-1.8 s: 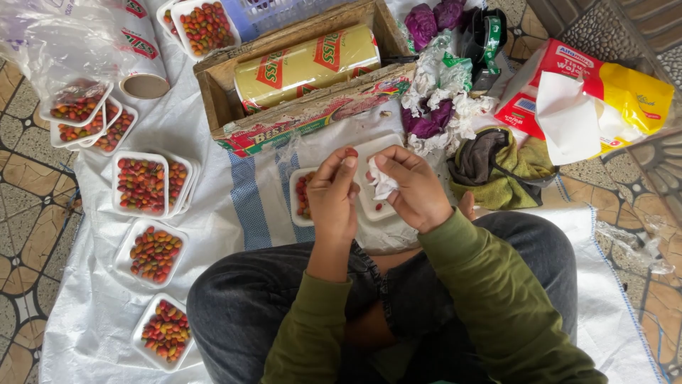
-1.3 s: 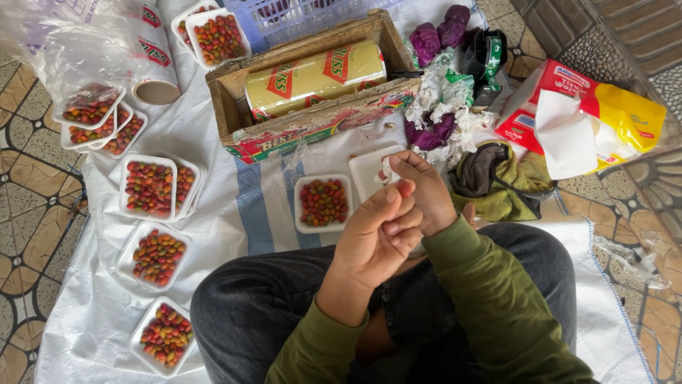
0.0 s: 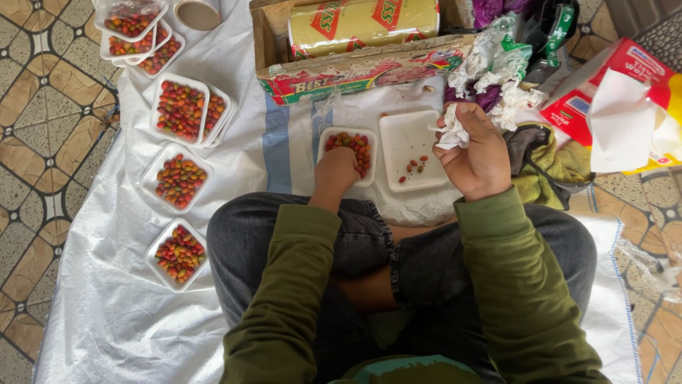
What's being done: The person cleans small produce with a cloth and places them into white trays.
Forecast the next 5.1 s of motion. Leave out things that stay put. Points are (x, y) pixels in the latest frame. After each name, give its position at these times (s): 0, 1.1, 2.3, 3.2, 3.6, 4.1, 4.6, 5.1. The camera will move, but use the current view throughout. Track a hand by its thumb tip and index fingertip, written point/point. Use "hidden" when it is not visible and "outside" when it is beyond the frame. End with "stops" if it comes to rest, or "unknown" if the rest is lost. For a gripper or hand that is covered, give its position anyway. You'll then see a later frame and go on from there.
crumpled white tissue: (451, 129) (467, 50) (476, 48) (472, 47) (467, 43) (476, 60) (467, 52) (469, 64)
orange-red cherry tomato: hidden hidden hidden hidden hidden (461, 62) (443, 46) (456, 45)
left hand: (356, 176)/(355, 173) (428, 57)/(441, 44) (446, 63)/(456, 50) (451, 70)/(450, 52) (438, 59)/(432, 53) (455, 72)/(451, 63) (442, 62)/(439, 43) (449, 56)/(449, 40)
right hand: (458, 108)/(452, 107) (459, 56)/(458, 22) (470, 57)/(470, 33) (468, 59)/(467, 36) (465, 57)/(465, 38) (478, 49)/(476, 35) (464, 56)/(468, 35) (487, 43)/(476, 29)

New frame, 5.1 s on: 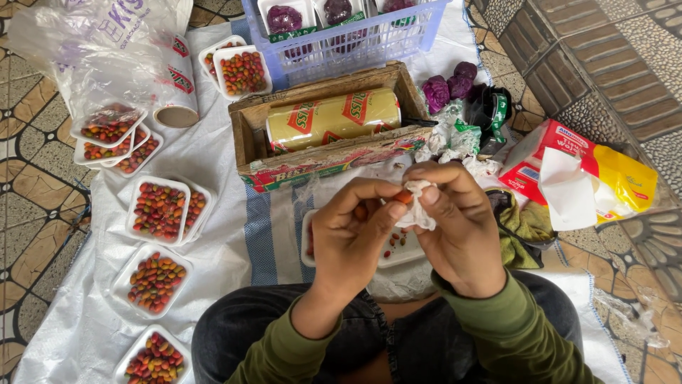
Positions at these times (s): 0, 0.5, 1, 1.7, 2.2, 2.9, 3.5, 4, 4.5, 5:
crumpled white tissue: (417, 207) (424, 215) (420, 197) (407, 197) (423, 195) (414, 195) (420, 198) (402, 198) (401, 189) (416, 203)
orange-red cherry tomato: (403, 197) (416, 212) hidden hidden (416, 203) (403, 199) stops
left hand: (398, 207)/(397, 192) (410, 217)/(411, 203) (406, 201)/(410, 188) (391, 194)/(396, 186) (416, 207)/(413, 197) (405, 204)/(399, 192) (409, 207)/(401, 196) (392, 196)/(383, 173) (391, 193)/(385, 182) (402, 205)/(398, 196)
right hand: (428, 191)/(418, 179) (429, 194)/(418, 187) (415, 200)/(417, 186) (402, 203)/(399, 192) (425, 179)/(419, 175) (415, 193)/(408, 178) (426, 190)/(419, 170) (409, 206)/(413, 179) (405, 199)/(402, 178) (418, 189)/(405, 172)

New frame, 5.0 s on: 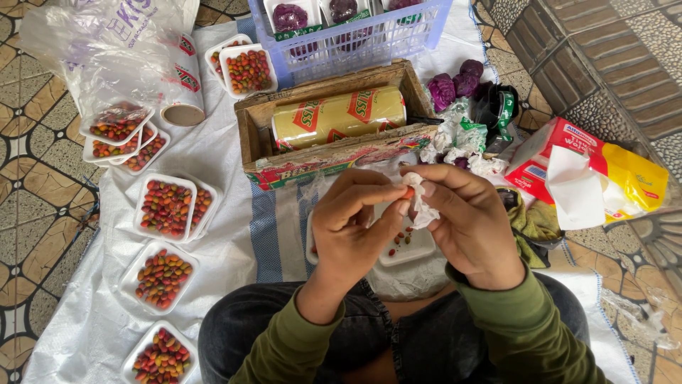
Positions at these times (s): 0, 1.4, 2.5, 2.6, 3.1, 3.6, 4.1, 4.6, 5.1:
crumpled white tissue: (420, 201) (405, 224) (476, 174) (476, 171) (475, 171) (444, 178) (410, 197) (432, 186) (424, 183)
orange-red cherry tomato: (408, 193) (387, 182) hidden hidden hidden hidden hidden hidden hidden
small orange cherry tomato: hidden hidden hidden hidden (358, 191) (395, 156) (392, 170) hidden hidden
left hand: (405, 202)/(402, 193) (383, 189)/(387, 175) (349, 214)/(339, 208) (347, 215)/(342, 214) (352, 195)/(356, 194) (386, 172)/(391, 161) (387, 184)/(386, 166) (411, 193)/(409, 179) (410, 194)/(411, 185)
right hand: (422, 187)/(409, 170) (393, 206)/(385, 198) (479, 157)/(469, 154) (478, 155)/(467, 149) (475, 154)/(468, 151) (434, 167)/(433, 159) (405, 194)/(400, 182) (428, 176)/(422, 166) (422, 180)/(422, 167)

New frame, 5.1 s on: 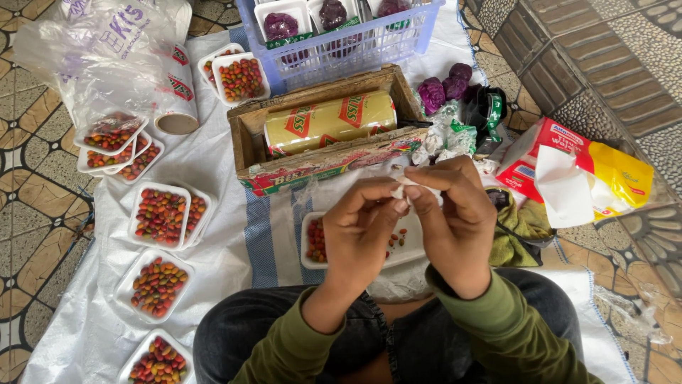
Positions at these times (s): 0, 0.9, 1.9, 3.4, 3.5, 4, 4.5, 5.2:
crumpled white tissue: (413, 191) (402, 189) (396, 190) (397, 190) (397, 190) (398, 190) (405, 189) (406, 188)
left hand: (401, 201)/(401, 192) (385, 193)/(383, 180) (380, 191)/(378, 177) (382, 191)/(380, 177) (382, 193)/(381, 176) (387, 195)/(379, 176) (396, 200)/(389, 184) (394, 197)/(391, 182)
right hand: (411, 188)/(410, 175) (400, 187)/(396, 172) (397, 190)/(393, 174) (398, 191)/(395, 172) (398, 190)/(394, 173) (399, 190)/(395, 174) (405, 186)/(401, 172) (404, 182)/(401, 170)

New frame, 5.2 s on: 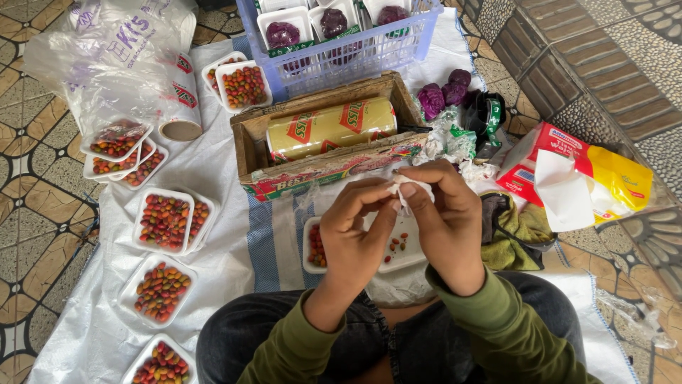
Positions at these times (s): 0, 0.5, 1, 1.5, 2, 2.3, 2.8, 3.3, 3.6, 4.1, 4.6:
crumpled white tissue: (408, 191) (411, 189) (411, 190) (406, 190) (409, 194) (395, 193) (398, 195) (395, 191) (407, 196) (402, 204) (396, 210)
small orange cherry tomato: hidden (399, 196) (399, 196) (399, 196) (398, 196) hidden hidden hidden hidden hidden (381, 186)
left hand: (396, 200)/(393, 185) (397, 202)/(396, 188) (392, 197)/(394, 185) (390, 193)/(390, 183) (392, 197)/(395, 187) (383, 191)/(381, 185) (384, 192)/(384, 183) (383, 192)/(382, 183) (394, 195)/(397, 187) (389, 194)/(389, 182) (381, 191)/(381, 176)
right hand: (406, 186)/(403, 174) (410, 183)/(406, 173) (405, 186)/(403, 174) (399, 185)/(398, 175) (407, 181)/(402, 173) (392, 190)/(393, 177) (400, 182)/(395, 176) (392, 191)/(389, 180) (402, 180)/(396, 176) (401, 184)/(395, 182) (388, 195)/(374, 176)

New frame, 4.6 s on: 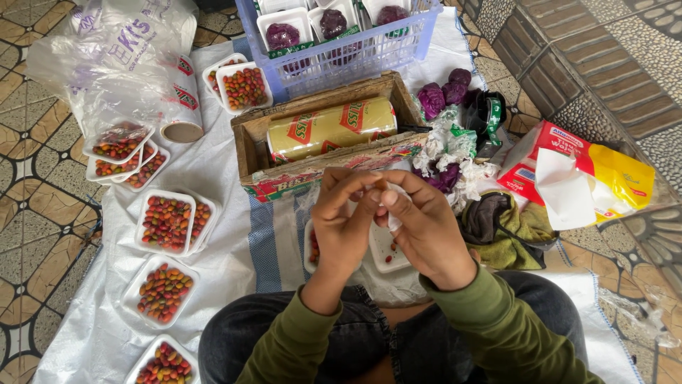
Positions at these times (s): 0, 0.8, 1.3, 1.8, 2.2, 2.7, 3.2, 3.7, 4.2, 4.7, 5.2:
crumpled white tissue: (395, 208) (469, 164) (550, 145) (544, 145) (542, 147) (540, 148) (532, 146) (535, 147) (543, 147) (542, 146) (550, 146)
nearly empty white foam tray: (390, 239) (390, 239) (390, 239) (403, 214) (400, 212) (397, 212) (395, 208) (395, 208) (395, 199) stops
small orange cherry tomato: (380, 185) (421, 267) (421, 267) (421, 267) (421, 267) (421, 267) (421, 267) (421, 267) (421, 267) hidden hidden
left hand: (380, 189)/(380, 175) (386, 197)/(390, 181) (381, 263)/(381, 265) (379, 271)/(382, 274) (382, 260)/(383, 262) (384, 260)/(387, 264) (391, 263)/(394, 265) (404, 245)/(410, 248) (404, 253)/(404, 246) (401, 238)/(386, 230) (400, 252)/(404, 246)
right hand: (387, 193)/(374, 175) (453, 157)/(449, 149) (541, 146)/(542, 117) (536, 146)/(535, 119) (534, 146)/(531, 122) (536, 145)/(531, 123) (530, 144)/(524, 120) (527, 145)/(525, 124) (533, 145)/(533, 121) (534, 145)/(531, 121) (540, 148)/(539, 121)

